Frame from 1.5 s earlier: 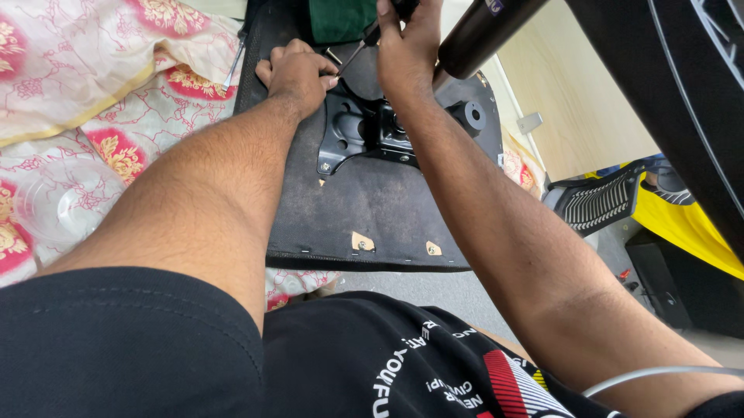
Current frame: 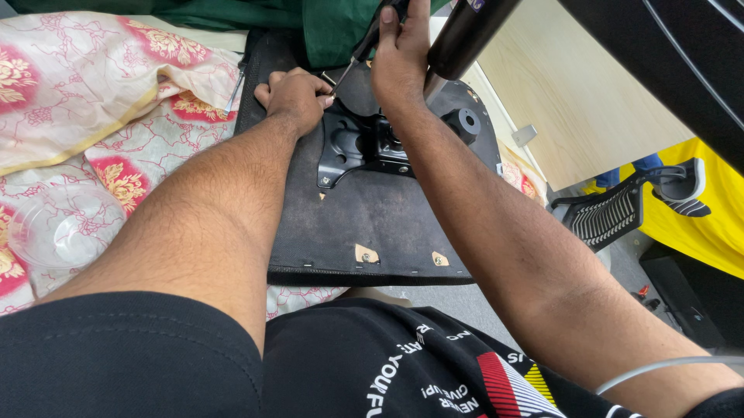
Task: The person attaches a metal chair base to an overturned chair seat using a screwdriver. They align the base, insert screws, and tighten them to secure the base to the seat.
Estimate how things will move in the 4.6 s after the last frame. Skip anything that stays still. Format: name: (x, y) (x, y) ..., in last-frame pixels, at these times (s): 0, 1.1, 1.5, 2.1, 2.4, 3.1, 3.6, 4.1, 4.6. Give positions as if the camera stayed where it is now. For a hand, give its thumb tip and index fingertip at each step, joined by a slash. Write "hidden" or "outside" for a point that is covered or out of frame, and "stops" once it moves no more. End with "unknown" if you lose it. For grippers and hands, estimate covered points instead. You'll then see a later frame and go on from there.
black-handled screwdriver: (365, 44) (374, 51) (361, 48) (359, 53) (359, 51) (359, 52) (365, 61) (353, 71) (351, 74)
left hand: (333, 102)/(330, 99) (331, 105)/(329, 98) (329, 109)/(327, 100) (333, 114)/(328, 104) (332, 117)/(329, 108) (331, 113)/(329, 105) (335, 115)/(332, 110) stops
right hand: (388, 18)/outside (383, 5)/outside (376, 9)/outside outside (377, 7)/(372, 5) (382, 6)/(372, 2) (389, 29)/(386, 7) (366, 30)/(367, 21) (374, 40)/(366, 30)

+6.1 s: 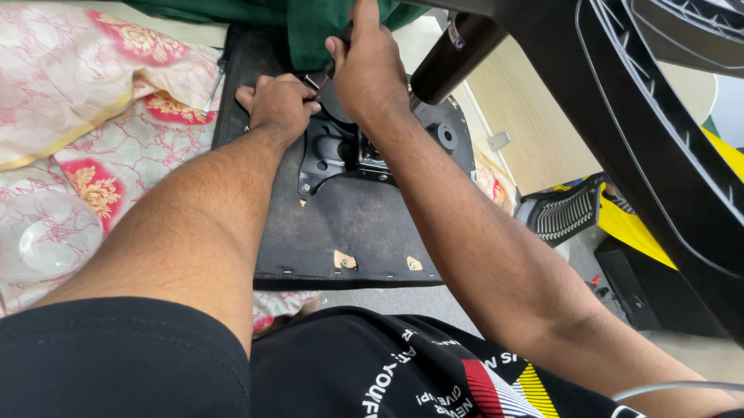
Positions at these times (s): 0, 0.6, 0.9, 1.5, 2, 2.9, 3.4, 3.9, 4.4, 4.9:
black-handled screwdriver: (334, 64) (498, 116) (439, 33) (373, 36) (372, 32) (361, 29) (367, 40) (417, 80) (465, 110) (440, 141)
black-handled screwdriver: (223, 65) (223, 65) (223, 65) (223, 65) (223, 65) (223, 65) (223, 65) (223, 65) (224, 74) (242, 116)
silver screw: hidden hidden hidden (315, 96) (316, 95) (316, 95) (319, 98) (320, 116) stops
left hand: (318, 108)/(314, 98) (318, 110)/(314, 103) (317, 102)/(315, 88) (319, 102)/(316, 84) (320, 100)/(318, 86) (321, 101)/(319, 87) (320, 107)/(317, 88) (211, 86)/(185, 76) (207, 121)/(196, 112) (236, 145)/(231, 156)
right hand: (330, 35)/(352, 11) (531, 93)/(548, 81) (503, 15)/(489, 10) (392, 9)/outside (392, 2)/outside outside (386, 7)/(385, 6) (465, 48)/(473, 40) (484, 108)/(487, 114) (458, 160)/(463, 152)

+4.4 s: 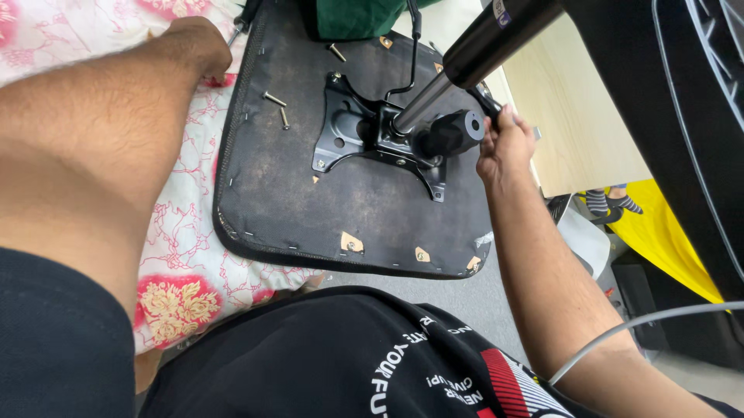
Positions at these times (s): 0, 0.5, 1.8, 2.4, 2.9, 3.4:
black-handled screwdriver: (488, 104) (457, 135) hidden hidden hidden hidden
black-handled screwdriver: (243, 21) (257, 60) (374, 38) (371, 18) (361, 14) (374, 35)
left hand: (219, 76)/(208, 65) (245, 103)/(238, 114) (321, 87)/(324, 67) (335, 85)/(332, 71) (339, 82)/(334, 76) (343, 91)/(337, 85)
right hand: (509, 106)/(510, 112) (472, 157)/(479, 149) outside outside outside outside

